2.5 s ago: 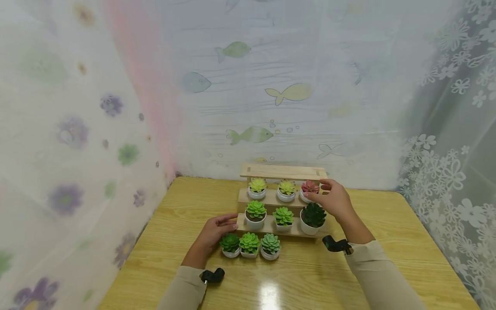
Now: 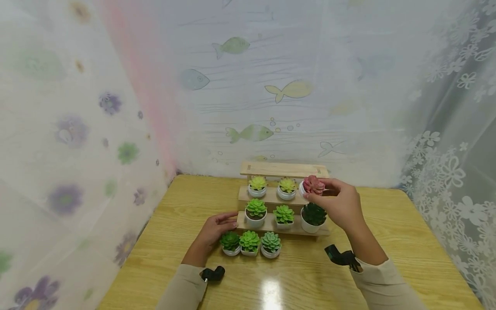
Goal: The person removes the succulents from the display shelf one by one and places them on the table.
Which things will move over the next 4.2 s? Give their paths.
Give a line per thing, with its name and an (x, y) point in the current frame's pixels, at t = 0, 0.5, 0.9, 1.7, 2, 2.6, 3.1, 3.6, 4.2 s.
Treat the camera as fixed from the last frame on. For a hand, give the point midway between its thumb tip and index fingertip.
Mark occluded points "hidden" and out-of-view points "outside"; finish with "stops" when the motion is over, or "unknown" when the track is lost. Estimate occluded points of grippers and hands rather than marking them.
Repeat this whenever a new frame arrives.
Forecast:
red succulent in white pot: (312, 188) (309, 201) (303, 215) (298, 233) (299, 239) (295, 245) (293, 246) stops
right hand: (307, 187) (303, 202) (298, 216) (293, 232) (294, 237) (290, 243) (289, 244) stops

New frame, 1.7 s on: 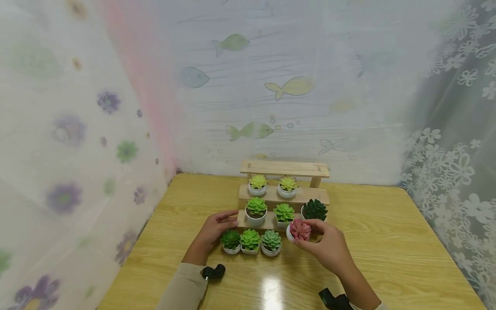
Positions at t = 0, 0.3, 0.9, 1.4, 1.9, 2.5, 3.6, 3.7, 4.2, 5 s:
red succulent in white pot: (298, 232) (300, 237) (296, 243) (294, 244) stops
right hand: (293, 230) (295, 235) (291, 242) (290, 243) (287, 245) (287, 245) (288, 240) (288, 239) (286, 235) (288, 212)

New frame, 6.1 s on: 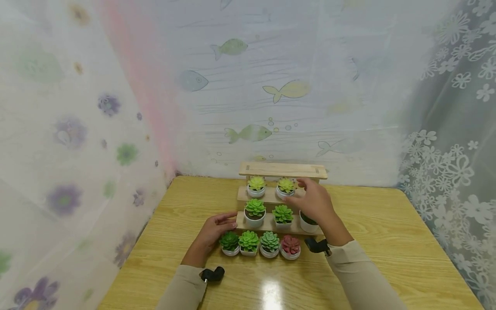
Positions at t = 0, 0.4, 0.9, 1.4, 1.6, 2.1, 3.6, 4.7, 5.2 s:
red-tipped yellow succulent in white pot: (285, 189) (285, 189) (286, 189) (286, 189) (286, 189) (286, 188) (295, 207) (306, 233) (311, 240)
right hand: (287, 188) (286, 187) (284, 188) (282, 190) (283, 188) (285, 187) (295, 206) (306, 230) (310, 238)

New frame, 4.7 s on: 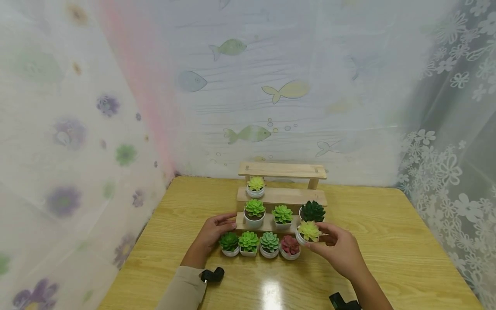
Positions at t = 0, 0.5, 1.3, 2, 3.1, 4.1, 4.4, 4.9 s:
red-tipped yellow succulent in white pot: (307, 233) (311, 241) (314, 247) (313, 248) (310, 248) stops
right hand: (307, 231) (310, 239) (313, 246) (311, 247) (309, 248) (310, 236) (305, 234) (298, 226)

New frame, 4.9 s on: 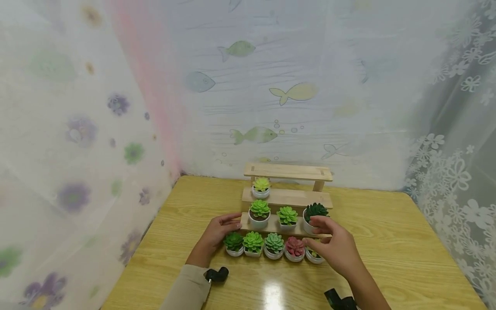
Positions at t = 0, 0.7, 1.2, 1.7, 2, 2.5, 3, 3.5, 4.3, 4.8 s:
yellow-green succulent in white pot: (261, 188) (261, 188) (261, 188) (261, 188) (261, 188) (261, 188) (261, 187) (262, 186) (264, 193) (264, 210)
right hand: (304, 227) (285, 208) (275, 194) (266, 187) (263, 186) (260, 187) (257, 187) (258, 186) (263, 191) (263, 209)

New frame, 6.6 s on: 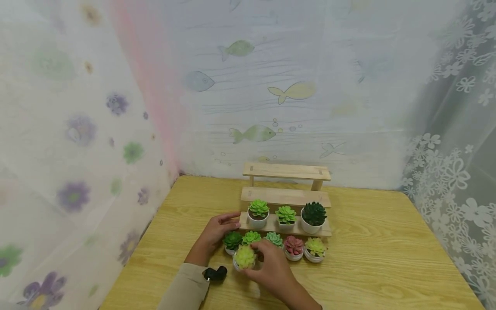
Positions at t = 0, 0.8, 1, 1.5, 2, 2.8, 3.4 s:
right hand: (242, 259) (241, 267) (241, 267) (241, 267) (244, 265) (258, 250) (279, 232)

